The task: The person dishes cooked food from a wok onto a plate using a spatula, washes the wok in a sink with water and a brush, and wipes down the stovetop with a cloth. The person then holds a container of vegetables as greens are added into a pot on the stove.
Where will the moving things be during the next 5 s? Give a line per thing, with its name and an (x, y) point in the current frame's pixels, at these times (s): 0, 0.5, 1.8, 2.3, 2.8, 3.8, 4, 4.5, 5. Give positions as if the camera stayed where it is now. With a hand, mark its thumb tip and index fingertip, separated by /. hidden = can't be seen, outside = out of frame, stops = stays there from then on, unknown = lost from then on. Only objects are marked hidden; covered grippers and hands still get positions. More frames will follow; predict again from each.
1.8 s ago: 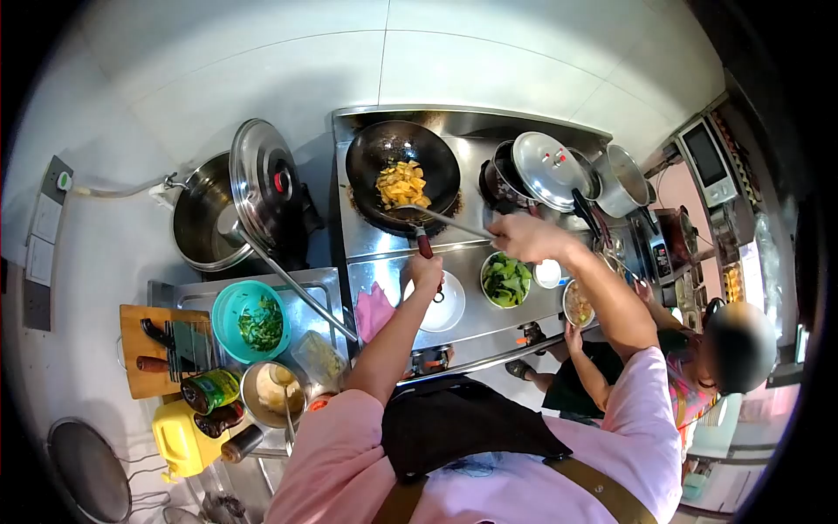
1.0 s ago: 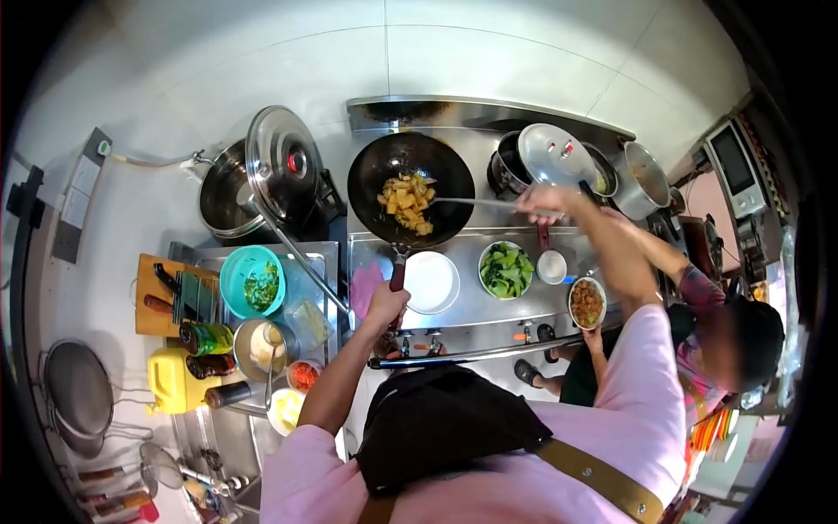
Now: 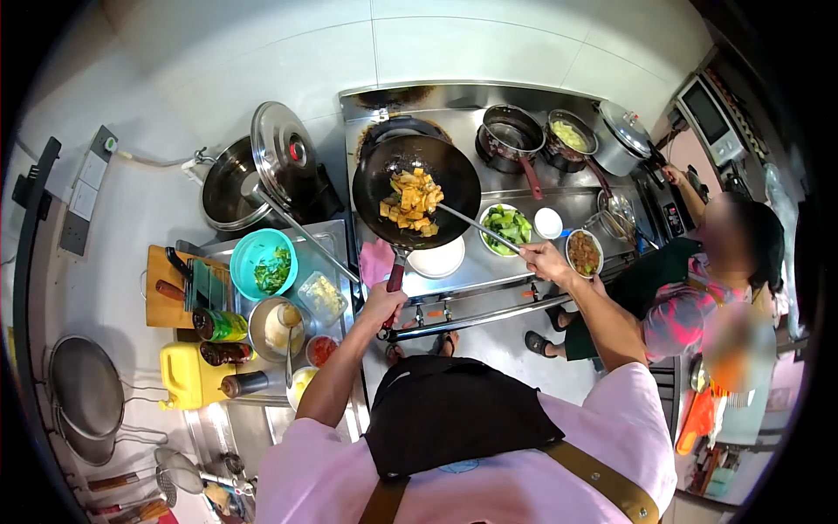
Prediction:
black wok with red handle: (415, 193) (395, 179) (383, 163) (384, 164) (391, 166) (401, 167) (399, 166) (390, 157) (388, 159)
long metal spatula: (474, 224) (493, 240) (470, 237) (469, 236) (501, 195) (431, 188) (444, 190) (500, 247) (482, 230)
fried tofu pieces: (412, 200) (414, 196) (435, 247) (432, 248) (432, 248) (432, 248) (432, 248) (436, 245) (430, 247)
left hand: (406, 296)/(401, 300) (387, 277)/(385, 282) (388, 252)/(387, 257) (391, 252)/(390, 256) (395, 259)/(393, 262) (403, 265)/(400, 266) (398, 264)/(394, 267) (391, 249)/(392, 255) (392, 251)/(390, 254)
right hand: (522, 253)/(516, 249) (541, 272)/(534, 275) (503, 220)/(508, 226) (512, 235)/(507, 230) (562, 205)/(566, 211) (466, 208)/(466, 208) (489, 216)/(484, 215) (553, 259)/(550, 252) (522, 232)/(528, 232)

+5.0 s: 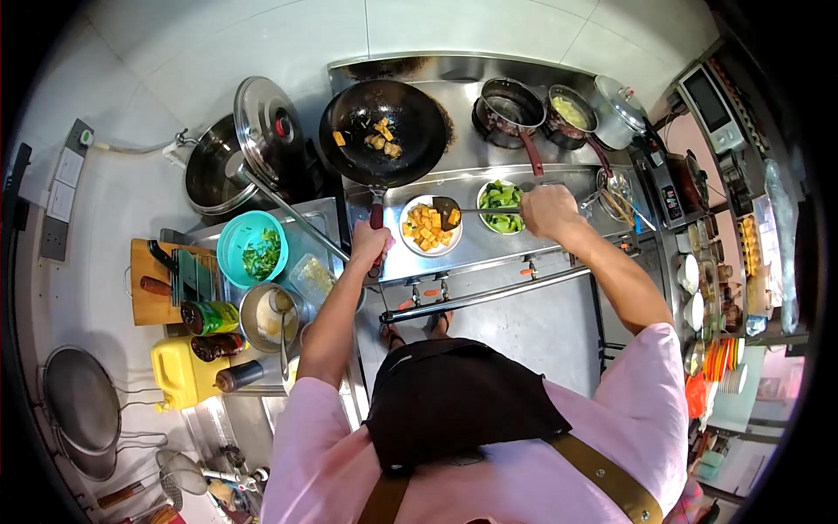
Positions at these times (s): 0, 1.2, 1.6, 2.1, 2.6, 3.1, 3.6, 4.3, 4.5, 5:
black wok with red handle: (384, 134) (389, 133) (388, 133) (391, 131) (389, 130) (401, 126) (409, 137) (415, 143) (417, 147) (429, 160)
long metal spatula: (487, 211) (484, 248) (507, 208) (440, 116) (444, 130) (459, 175) (495, 170) (477, 171) (465, 215) (475, 243)
left hand: (389, 231)/(387, 235) (392, 231)/(388, 235) (393, 230)/(392, 236) (398, 233)/(395, 237) (391, 230)/(391, 232) (388, 240)/(387, 236) (365, 251)/(363, 249) (362, 254)/(356, 247) (363, 257)/(355, 250) (367, 262)/(359, 254)
right hand: (530, 214)/(535, 214) (528, 299)/(526, 285) (552, 269)/(548, 260) (458, 128)/(460, 132) (509, 150)/(483, 138) (511, 220)/(496, 194) (556, 184)/(538, 168) (529, 230)/(515, 202) (504, 277)/(500, 248) (509, 292)/(504, 267)

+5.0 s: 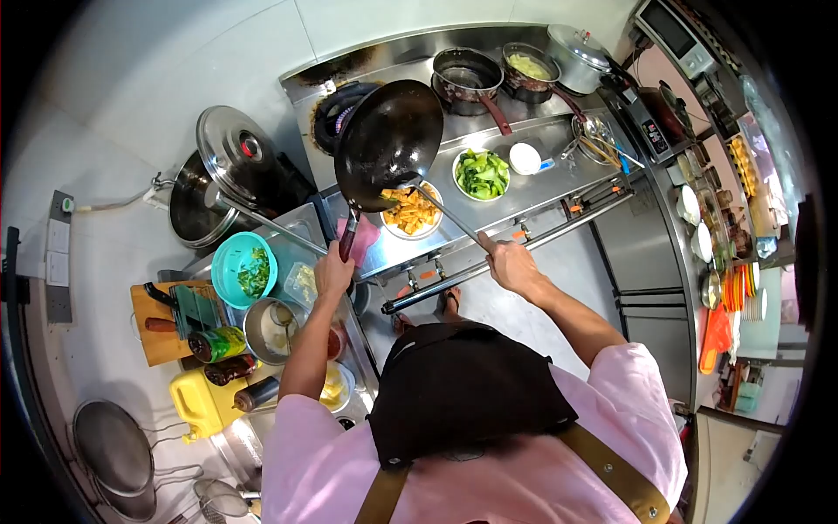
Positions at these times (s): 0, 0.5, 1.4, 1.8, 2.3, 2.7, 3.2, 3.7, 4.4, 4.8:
black wok with red handle: (389, 144) (402, 147) (388, 140) (357, 128) (260, 170) (225, 356) (354, 480) (324, 425) stops
long metal spatula: (450, 215) (462, 228) (465, 232) (479, 213) (457, 209) (456, 214) (341, 339) (356, 423) (350, 442) (350, 442)
left hand: (351, 257)/(341, 251) (356, 253)/(346, 247) (345, 251)/(335, 246) (337, 257)/(328, 253) (354, 328)/(347, 329) (420, 449)/(417, 454) (443, 520)/(447, 522) (381, 465)/(384, 467) (335, 476)/(349, 476) (325, 471)/(325, 466)
right hand: (495, 257)/(485, 233) (506, 270)/(497, 248) (517, 275)/(507, 252) (523, 287)/(522, 262) (527, 267)/(521, 246) (521, 253)/(507, 249) (450, 385)/(430, 380) (376, 465)/(378, 455) (347, 478)/(358, 476) outside

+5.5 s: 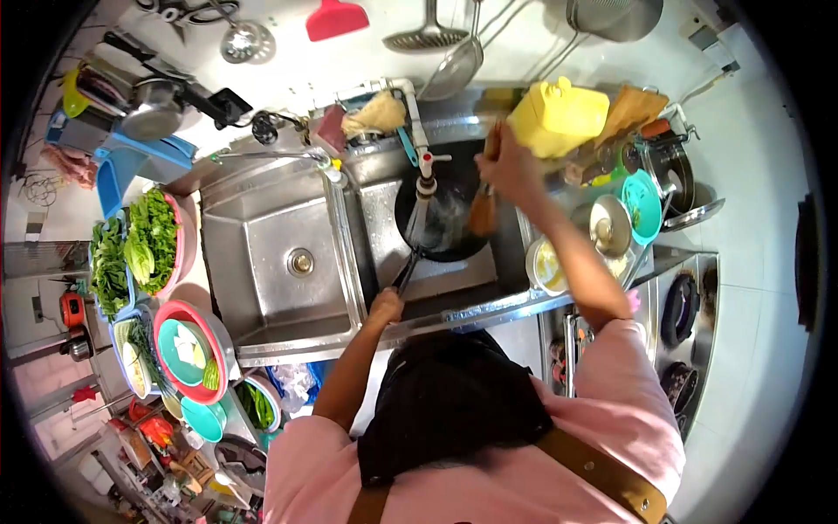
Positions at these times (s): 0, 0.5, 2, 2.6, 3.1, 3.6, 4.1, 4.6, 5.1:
long metal spatula: (412, 262) (416, 276) (383, 269) (382, 271) (382, 267) (376, 265) (381, 268) (402, 277) (410, 277)
bamboo wok brush: (486, 190) (444, 241) (471, 232) (461, 212) (436, 256) (420, 229) (428, 202) (463, 209) (470, 249)
left hand: (399, 300)/(394, 304) (410, 307)/(405, 302) (375, 316)/(383, 333) (375, 315)/(383, 332) (374, 312)/(383, 329) (371, 315)/(380, 331) (372, 315)/(382, 331) (392, 317)/(393, 336) (400, 319)/(400, 339)
right hand: (480, 154)/(498, 136) (450, 262)/(450, 258) (468, 254)/(473, 242) (460, 232)/(464, 226) (442, 263)/(442, 254) (435, 250)/(433, 233) (438, 224)/(441, 221) (461, 234)/(464, 227) (483, 264)/(484, 258)

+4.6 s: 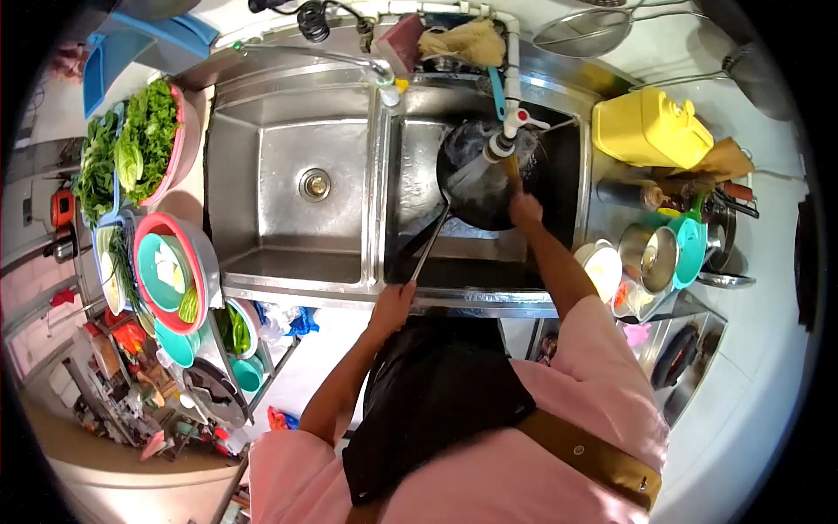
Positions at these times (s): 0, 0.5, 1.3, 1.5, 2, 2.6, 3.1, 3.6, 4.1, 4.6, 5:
long metal spatula: (432, 236) (443, 238) (441, 239) (448, 232) (441, 205) (427, 214) (430, 218) (425, 214) (445, 212) (463, 218) (464, 221)
bamboo wok brush: (515, 178) (510, 224) (491, 182) (488, 224) (507, 213) (511, 198) (487, 193) (504, 177) (492, 198) hidden hidden
left hand: (413, 284)/(408, 304) (421, 287)/(415, 309) (419, 272)/(429, 286) (436, 258)/(441, 276) (435, 261)/(424, 270) (422, 268)/(413, 281) (424, 272)/(414, 284) (415, 273)/(403, 274) (419, 256)/(412, 242) (461, 271)/(456, 279) (462, 279)/(457, 284)
right hand: (508, 206)/(513, 199) (523, 248)/(524, 241) (492, 197)/(494, 197) (500, 248)/(501, 240) (508, 218)/(512, 209) (505, 214)/(510, 217) (490, 203)/(490, 195) (492, 182)/(498, 182) (510, 197)/(516, 184) unknown

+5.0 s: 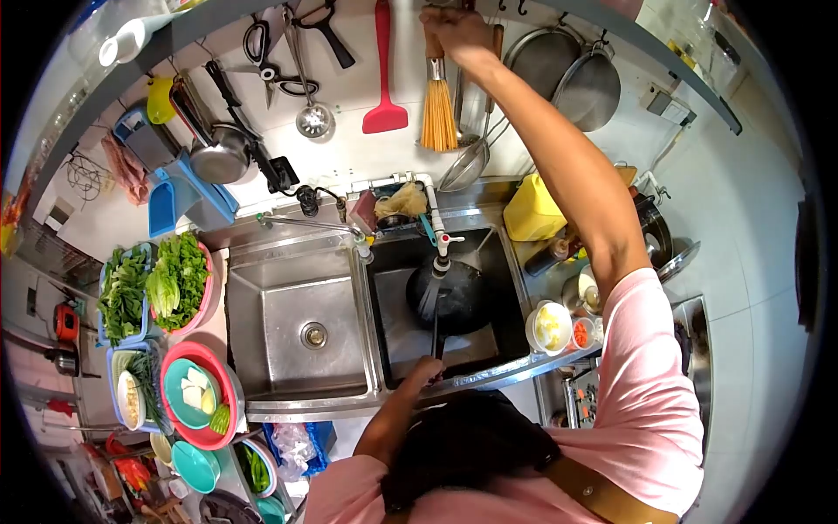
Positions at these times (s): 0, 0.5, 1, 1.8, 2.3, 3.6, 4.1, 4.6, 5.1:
black wok with red handle: (446, 296) (448, 305) (465, 324) (537, 366) (673, 341) (689, 352) stops
long metal spatula: (435, 327) (439, 336) (456, 349) (516, 431) (648, 385) (676, 366) stops
left hand: (445, 367)/(442, 372) (454, 365)/(450, 375) (461, 381)/(465, 379) (531, 499)/(526, 496) (628, 454)/(626, 451) (556, 385)/(553, 384) (543, 344)/(538, 331) (551, 348)/(538, 331) (546, 338)/(540, 320)
right hand: (422, 19)/(426, 19) (436, 72)/(441, 75) (431, 262)/(433, 260) (614, 459)/(610, 452) (615, 465)/(612, 459) (628, 437)/(623, 432) (629, 356)/(625, 350) (608, 332)/(610, 327) (620, 344)/(621, 343)

